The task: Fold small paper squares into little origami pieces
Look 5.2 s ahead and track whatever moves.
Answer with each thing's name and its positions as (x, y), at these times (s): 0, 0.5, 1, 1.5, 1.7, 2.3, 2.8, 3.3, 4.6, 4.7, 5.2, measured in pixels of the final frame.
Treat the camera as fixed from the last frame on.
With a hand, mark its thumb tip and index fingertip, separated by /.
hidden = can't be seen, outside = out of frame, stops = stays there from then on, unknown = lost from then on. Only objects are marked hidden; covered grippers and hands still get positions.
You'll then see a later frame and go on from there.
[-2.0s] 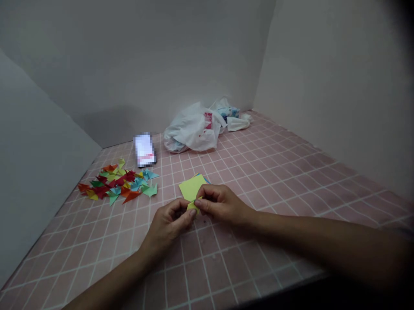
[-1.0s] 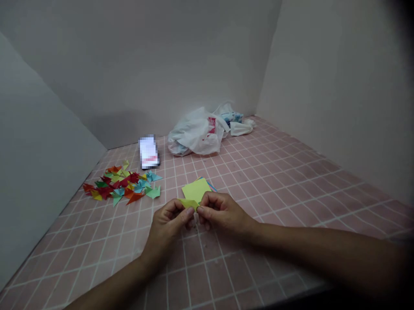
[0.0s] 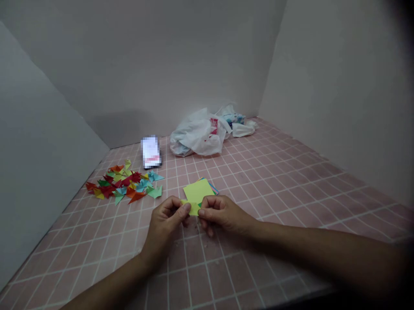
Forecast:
yellow-green folded origami piece: (192, 208) (191, 208) (192, 212) (191, 208) (193, 208) (201, 217) (199, 219) (200, 220) stops
left hand: (189, 203)/(185, 213) (182, 196)/(185, 209) (194, 204)/(188, 223) (179, 191)/(187, 205) (189, 199)/(187, 207) (199, 210)/(194, 219) (197, 207)/(196, 217) (197, 207)/(197, 215) (201, 210)/(198, 218) stops

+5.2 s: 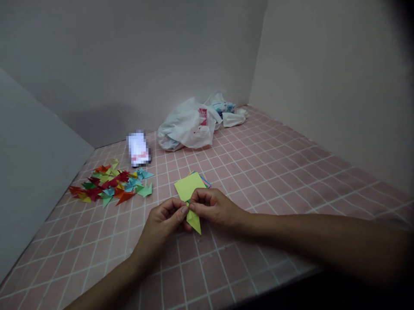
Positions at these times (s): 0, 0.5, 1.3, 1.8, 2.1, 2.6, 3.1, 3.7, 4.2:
yellow-green folded origami piece: (192, 219) (192, 218) (191, 224) (190, 218) (191, 217) (192, 215) (190, 207) (189, 214) (191, 210)
left hand: (191, 206)/(190, 212) (189, 205)/(189, 213) (189, 208)/(186, 217) (187, 203)/(187, 211) (193, 207)/(190, 216) (197, 212)/(191, 221) (192, 208)/(188, 214) (189, 204)/(187, 218) (188, 204)/(187, 219)
right hand: (188, 207)/(194, 211) (187, 207)/(193, 210) (184, 216)/(193, 214) (187, 209)/(193, 210) (187, 205)/(193, 207) (190, 203)/(197, 207) stops

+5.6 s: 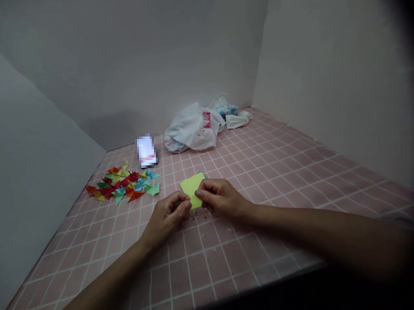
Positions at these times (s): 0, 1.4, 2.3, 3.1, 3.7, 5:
yellow-green folded origami piece: (195, 201) (197, 211) (199, 215) (192, 207) (192, 208) (188, 204)
left hand: (190, 200)/(189, 210) (191, 203)/(190, 207) (194, 203)/(192, 209) (182, 197)/(183, 204) (183, 197)/(184, 204) (187, 197)/(186, 207)
right hand: (196, 192)/(203, 201) (192, 201)/(197, 207) (192, 204)/(199, 210) (191, 199)/(198, 212) (190, 206)/(199, 213) (191, 212)/(198, 210)

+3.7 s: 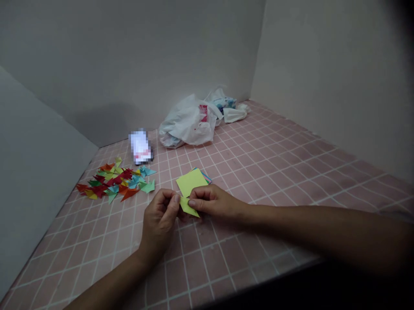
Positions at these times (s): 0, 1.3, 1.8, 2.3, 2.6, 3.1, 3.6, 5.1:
yellow-green folded origami piece: (188, 207) (183, 202) (181, 201) (182, 201) (181, 200) (182, 199) (183, 200) (178, 199)

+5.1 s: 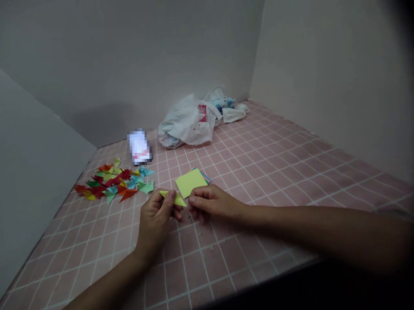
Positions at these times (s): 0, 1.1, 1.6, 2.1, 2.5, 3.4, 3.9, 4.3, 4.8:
yellow-green folded origami piece: (177, 199) (190, 207) (190, 213) (190, 214) (190, 213) (192, 211) (191, 210) (189, 200) (189, 198)
left hand: (176, 191)/(178, 203) (189, 200)/(189, 205) (190, 198)/(189, 205) (191, 199)/(189, 206) (190, 200)/(189, 206) (193, 201)/(191, 206) (194, 203)/(191, 203) (189, 199)/(186, 208) (189, 197)/(185, 204)
right hand: (186, 205)/(192, 212) (189, 198)/(193, 199) (188, 202)/(193, 205) (189, 201)/(192, 205) (189, 202)/(193, 207) (192, 193)/(196, 201) (188, 197)/(196, 204) (191, 188)/(196, 200) (190, 190)/(195, 199)

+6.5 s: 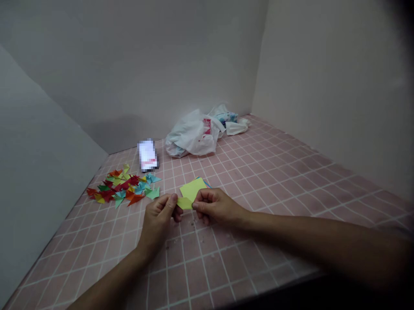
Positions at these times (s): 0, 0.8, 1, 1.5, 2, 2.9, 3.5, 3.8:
yellow-green folded origami piece: (184, 203) (189, 196) (190, 198) (189, 201) (191, 207) (191, 204) (193, 208) (195, 212)
left hand: (177, 195)/(180, 211) (179, 196)/(181, 201) (191, 204)/(191, 204) (188, 203)/(190, 208) (193, 208)/(191, 210) (190, 206)/(192, 209) (193, 210)/(191, 214) (198, 212)/(194, 214)

